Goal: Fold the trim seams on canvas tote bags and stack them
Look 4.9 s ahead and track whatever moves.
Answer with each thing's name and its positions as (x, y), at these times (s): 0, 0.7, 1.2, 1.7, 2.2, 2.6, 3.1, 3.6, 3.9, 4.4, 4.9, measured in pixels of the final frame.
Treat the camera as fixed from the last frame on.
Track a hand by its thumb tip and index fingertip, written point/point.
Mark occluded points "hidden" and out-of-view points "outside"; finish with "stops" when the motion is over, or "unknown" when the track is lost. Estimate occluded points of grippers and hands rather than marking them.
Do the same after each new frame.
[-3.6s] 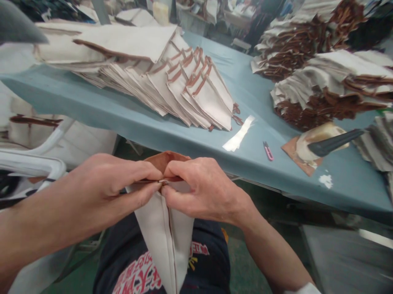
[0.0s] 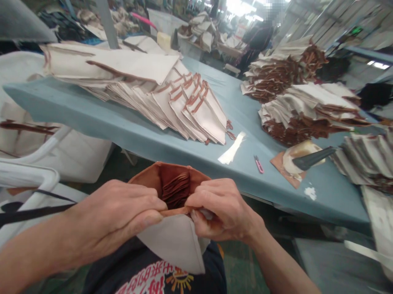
canvas tote bag with brown trim: (172, 216) (181, 218) (185, 215) (185, 217) (181, 213) (165, 214) (158, 217) (161, 208) (159, 189) (169, 203) (159, 198)
left hand: (160, 211)/(156, 224) (175, 210)/(163, 227) (178, 205)/(173, 221) (184, 202)/(171, 225) (177, 196)/(168, 222) (166, 193)/(154, 216) (164, 197)/(162, 220) (164, 185)/(153, 209) (161, 183)/(157, 203) (167, 186)/(160, 209) (164, 208)/(162, 219)
right hand: (199, 207)/(192, 220) (197, 210)/(191, 221) (197, 204)/(194, 214) (192, 205)/(195, 211) (179, 196)/(184, 196) (165, 204)/(176, 201) (158, 228)/(174, 208) (160, 210)/(170, 195) (162, 202)/(174, 199) (165, 228)/(181, 205) (169, 216)/(180, 214)

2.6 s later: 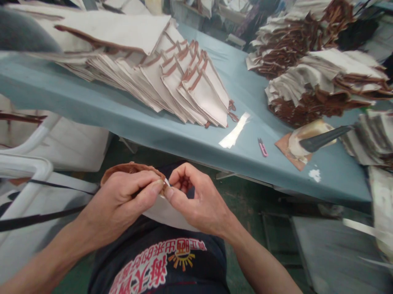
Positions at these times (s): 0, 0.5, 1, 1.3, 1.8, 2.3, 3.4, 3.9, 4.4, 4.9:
canvas tote bag with brown trim: (158, 203) (150, 206) (152, 197) (150, 177) (162, 191) (152, 186) (148, 197) (150, 206) (158, 206) (167, 225)
left hand: (158, 180)/(147, 206) (156, 185)/(155, 208) (154, 173)/(143, 199) (152, 170)/(148, 192) (159, 173)/(153, 197) (158, 196)/(157, 208) (154, 205)/(153, 220) (161, 214)/(153, 232) (156, 219)/(145, 239) (158, 238)/(141, 259)
right hand: (158, 192)/(170, 188) (151, 218)/(168, 196) (151, 199)/(162, 183) (154, 191)/(168, 187) (156, 218)/(177, 193) (163, 205)/(176, 201) (153, 225)/(172, 214) (150, 200)/(150, 211) (138, 213)/(172, 221) (156, 239)/(175, 240)

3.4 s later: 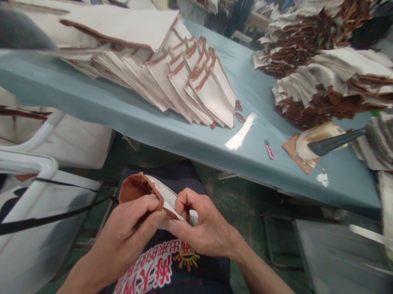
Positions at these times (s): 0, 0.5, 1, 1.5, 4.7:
canvas tote bag with brown trim: (155, 200) (159, 212) (167, 212) (176, 232) (195, 158)
left hand: (161, 210)/(160, 223) (171, 221)/(162, 238) (164, 224)/(153, 245) (167, 245)/(149, 266) (213, 164)/(213, 163)
right hand: (161, 230)/(180, 218) (161, 207)/(160, 218) (149, 222)/(182, 228) (167, 248)/(186, 249) (230, 143)/(228, 147)

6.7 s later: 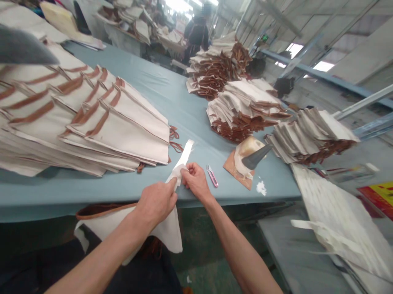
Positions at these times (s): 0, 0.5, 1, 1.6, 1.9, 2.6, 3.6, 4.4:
canvas tote bag with brown trim: (132, 231) (129, 228) (127, 229) (124, 230) (104, 252) hidden hidden outside
white tape strip: (180, 167) (190, 146) (193, 135) (172, 113) (101, 201) outside hidden hidden
right hand: (178, 167)/(182, 171) (198, 125)/(199, 127) (204, 105)/(206, 109) (168, 95)/(173, 106) unknown

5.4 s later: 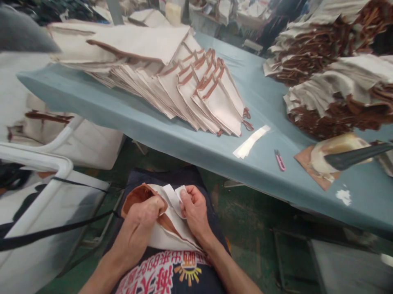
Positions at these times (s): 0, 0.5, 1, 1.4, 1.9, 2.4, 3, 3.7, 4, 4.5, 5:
canvas tote bag with brown trim: (163, 222) (165, 215) (164, 210) (162, 211) (163, 208) (163, 207) (163, 202) (170, 209) (171, 222) (175, 233) (176, 233)
white tape strip: (174, 198) (187, 208) (174, 205) (171, 201) (171, 200) (171, 202) (179, 200) (175, 208) (179, 227) (185, 258) (189, 263)
left hand: (166, 198)/(152, 225) (161, 213)/(168, 225) (173, 197)/(176, 215) (159, 183)/(173, 204) (164, 194)/(171, 203) unknown
right hand: (179, 187)/(182, 197) (185, 196)/(192, 205) (179, 199)/(180, 215) (178, 196)/(177, 209) (175, 197)/(179, 208) (175, 199)/(181, 211) (178, 200)/(189, 209) (177, 191)/(185, 201) (184, 192)/(179, 183) (174, 224)/(187, 228) (177, 232)/(185, 236)

